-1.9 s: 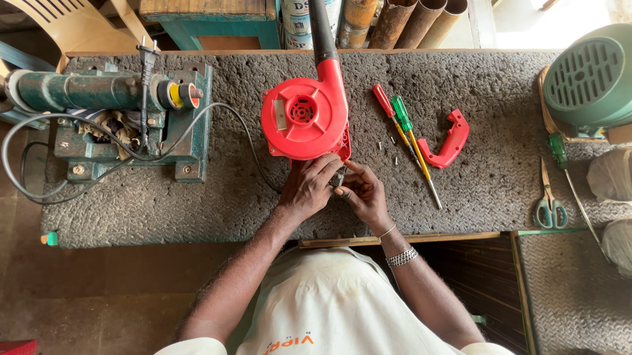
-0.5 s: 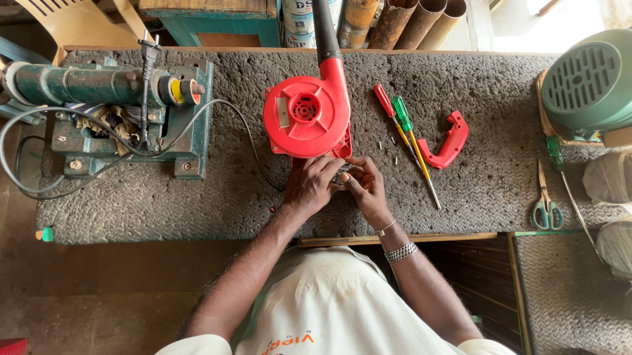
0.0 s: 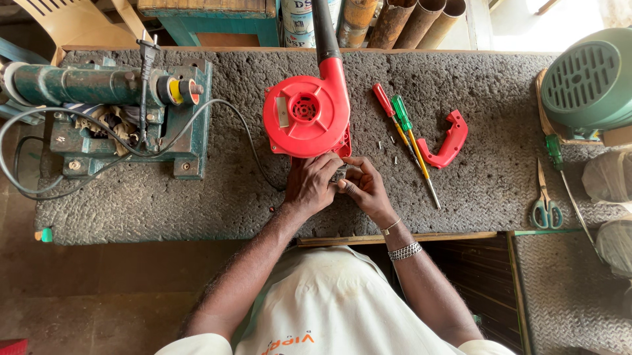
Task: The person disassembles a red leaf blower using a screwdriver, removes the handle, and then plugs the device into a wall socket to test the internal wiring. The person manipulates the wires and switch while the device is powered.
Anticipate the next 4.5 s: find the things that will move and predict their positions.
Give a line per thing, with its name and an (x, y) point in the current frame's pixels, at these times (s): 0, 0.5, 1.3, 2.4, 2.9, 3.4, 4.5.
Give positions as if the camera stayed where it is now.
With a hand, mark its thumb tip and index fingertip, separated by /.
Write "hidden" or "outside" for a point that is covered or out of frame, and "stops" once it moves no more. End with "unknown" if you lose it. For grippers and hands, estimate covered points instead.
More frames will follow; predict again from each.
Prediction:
small black trigger switch: (339, 177) (344, 165) (346, 154) (347, 156) (347, 154) (347, 156) (340, 156)
left hand: (333, 182)/(339, 162) (320, 179)/(321, 159) (306, 183)/(301, 164) (314, 174)/(309, 165) (314, 172)/(310, 167) (156, 91)/(135, 79) outside
right hand: (340, 181)/(342, 161) (349, 173)/(349, 151) (350, 156)/(350, 145) (353, 159)/(358, 158) (352, 160)/(355, 156) (352, 161)/(356, 159) (403, 176)/(389, 165)

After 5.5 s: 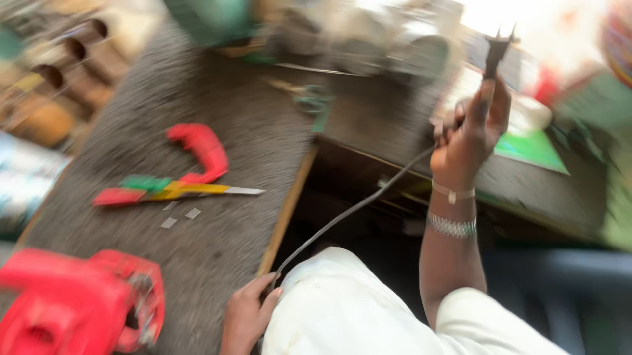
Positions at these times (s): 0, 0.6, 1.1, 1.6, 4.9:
black power plug with cord: (497, 51) (486, 112) (475, 107) (477, 108) (395, 167)
left hand: (283, 285)/(273, 267) (303, 280)/(305, 264) (313, 279)/(319, 275) (322, 268)/(327, 259) unknown
right hand: (487, 94)/(489, 72) (502, 115)/(504, 109) (489, 103)/(484, 104) (499, 98)/(487, 105) outside

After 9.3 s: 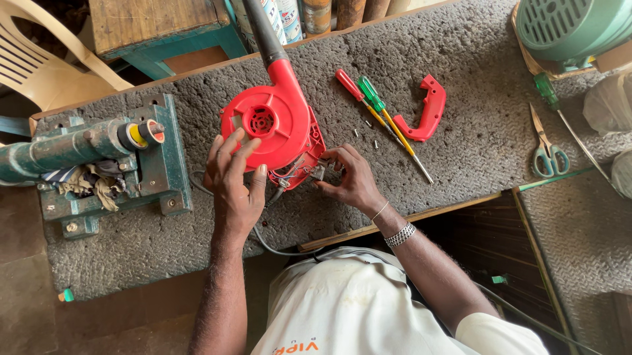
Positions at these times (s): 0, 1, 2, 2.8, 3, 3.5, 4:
left hand: (265, 169)/(255, 141) (257, 156)/(233, 127) (257, 157)/(233, 128) (259, 158)/(231, 129) (260, 156)/(232, 128) (264, 152)/(236, 126) (264, 151)/(242, 128)
right hand: (318, 186)/(323, 157) (318, 185)/(325, 162) (321, 186)/(325, 160) (323, 184)/(325, 157) (326, 182)/(327, 155) (326, 179)/(327, 150) (327, 176)/(331, 149)

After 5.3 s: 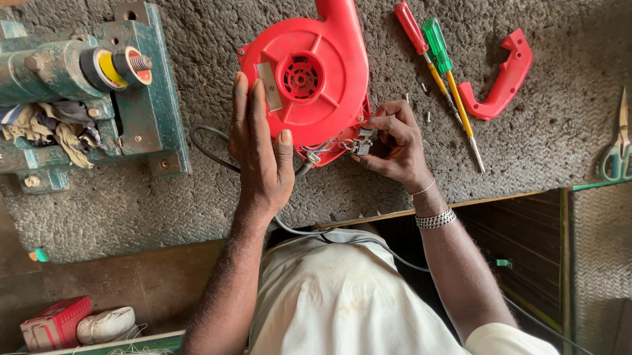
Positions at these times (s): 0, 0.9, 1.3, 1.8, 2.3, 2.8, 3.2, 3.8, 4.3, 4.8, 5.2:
left hand: (286, 130)/(256, 83) (361, 164)/(366, 149) (361, 159)/(363, 153) (356, 160)/(362, 155) (364, 159)/(362, 151) (364, 153)/(357, 152) (361, 152)/(351, 154) (361, 153)/(354, 153) (365, 155)/(354, 157) stops

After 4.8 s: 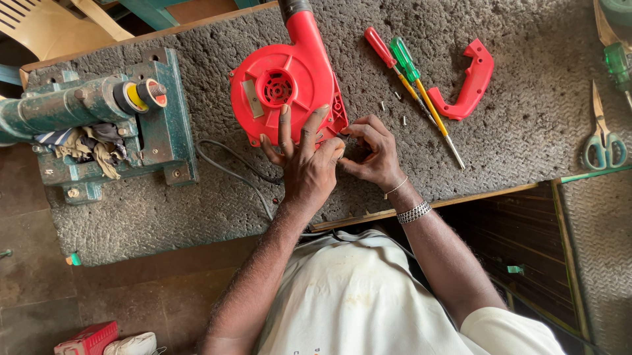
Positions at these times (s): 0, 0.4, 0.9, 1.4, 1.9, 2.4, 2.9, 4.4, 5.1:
left hand: (339, 150)/(337, 152) (341, 154)/(337, 155) (342, 152)/(333, 155) (342, 150)/(334, 153) (338, 152)/(334, 154) (340, 148)/(333, 151) (338, 148)/(334, 150) (307, 144)/(316, 133) (298, 144)/(302, 129)

